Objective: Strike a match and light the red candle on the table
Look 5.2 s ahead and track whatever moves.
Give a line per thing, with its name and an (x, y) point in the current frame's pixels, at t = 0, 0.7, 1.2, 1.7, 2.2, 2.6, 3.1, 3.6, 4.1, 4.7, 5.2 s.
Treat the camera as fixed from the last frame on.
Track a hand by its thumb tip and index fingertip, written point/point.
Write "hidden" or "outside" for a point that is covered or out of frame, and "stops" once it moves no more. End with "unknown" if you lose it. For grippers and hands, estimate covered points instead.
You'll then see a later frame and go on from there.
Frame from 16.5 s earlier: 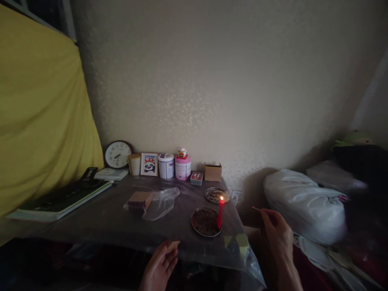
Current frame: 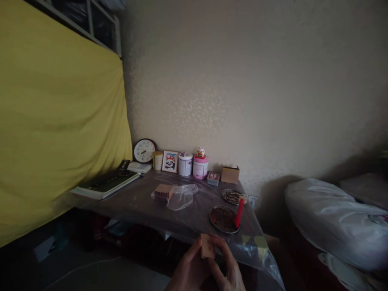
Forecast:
small brown matchbox: (207, 247) (209, 244) (210, 246) (211, 246) (209, 252) (213, 262) (211, 262) (212, 266) (210, 268) (209, 268) (206, 264)
left hand: (201, 240)/(211, 240) (203, 240)/(214, 238) (203, 241)/(214, 238) (203, 242)/(217, 240) (203, 243)/(213, 245) (208, 248)/(220, 253) (207, 249)/(217, 253) (208, 251)/(218, 258) (207, 253)/(217, 258) (206, 253)/(216, 259) (204, 251)/(215, 254)
right hand: (211, 257)/(210, 240) (211, 255)/(212, 236) (213, 257)/(213, 238) (213, 258)/(214, 238) (223, 244)/(219, 242) (223, 246)/(221, 254) (222, 249)/(219, 252) (222, 257)/(217, 259) (222, 260)/(220, 265) (221, 261)/(221, 269) (227, 255)/(226, 265)

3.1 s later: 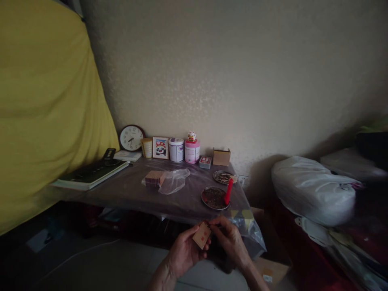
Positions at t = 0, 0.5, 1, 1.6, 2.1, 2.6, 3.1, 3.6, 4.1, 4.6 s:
small brown matchbox: (202, 235) (203, 239) (201, 240) (200, 240) (197, 238) (197, 233) (196, 230) (196, 227) (198, 225) (199, 227)
fresh wooden match: hidden hidden hidden hidden (209, 231) (217, 218) (217, 218) (218, 218) (214, 222) (213, 222)
left hand: (198, 225)/(208, 228) (199, 227)/(209, 232) (199, 229)/(208, 231) (198, 229)/(207, 232) (196, 227)/(206, 229) (193, 226)/(201, 216) (192, 224)/(198, 214) (191, 222)/(196, 211) stops
right hand: (211, 224)/(209, 226) (212, 230)/(207, 232) (212, 233)/(210, 237) (211, 234)/(211, 240) (217, 228)/(215, 236) (220, 220)/(218, 221) (218, 223)/(219, 223) (218, 223)/(219, 221) (217, 224)/(217, 223) (218, 223)/(216, 222)

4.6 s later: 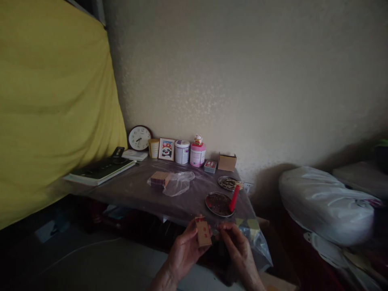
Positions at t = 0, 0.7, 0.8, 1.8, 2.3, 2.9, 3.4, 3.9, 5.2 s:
left hand: (196, 227)/(199, 216) (197, 227)/(200, 215) (198, 227)/(201, 216) (197, 228)/(201, 218) (198, 230)/(204, 220) (200, 236)/(204, 218) (205, 251)/(206, 219) (205, 245)/(204, 217) (205, 243)/(205, 220)
right hand: (223, 231)/(221, 229) (209, 246)/(209, 233) (209, 246)/(209, 233) (208, 249)/(211, 229) (207, 254)/(211, 225) (212, 247)/(215, 224) (212, 249)/(214, 225) (212, 247)/(213, 226) (212, 244)/(212, 226)

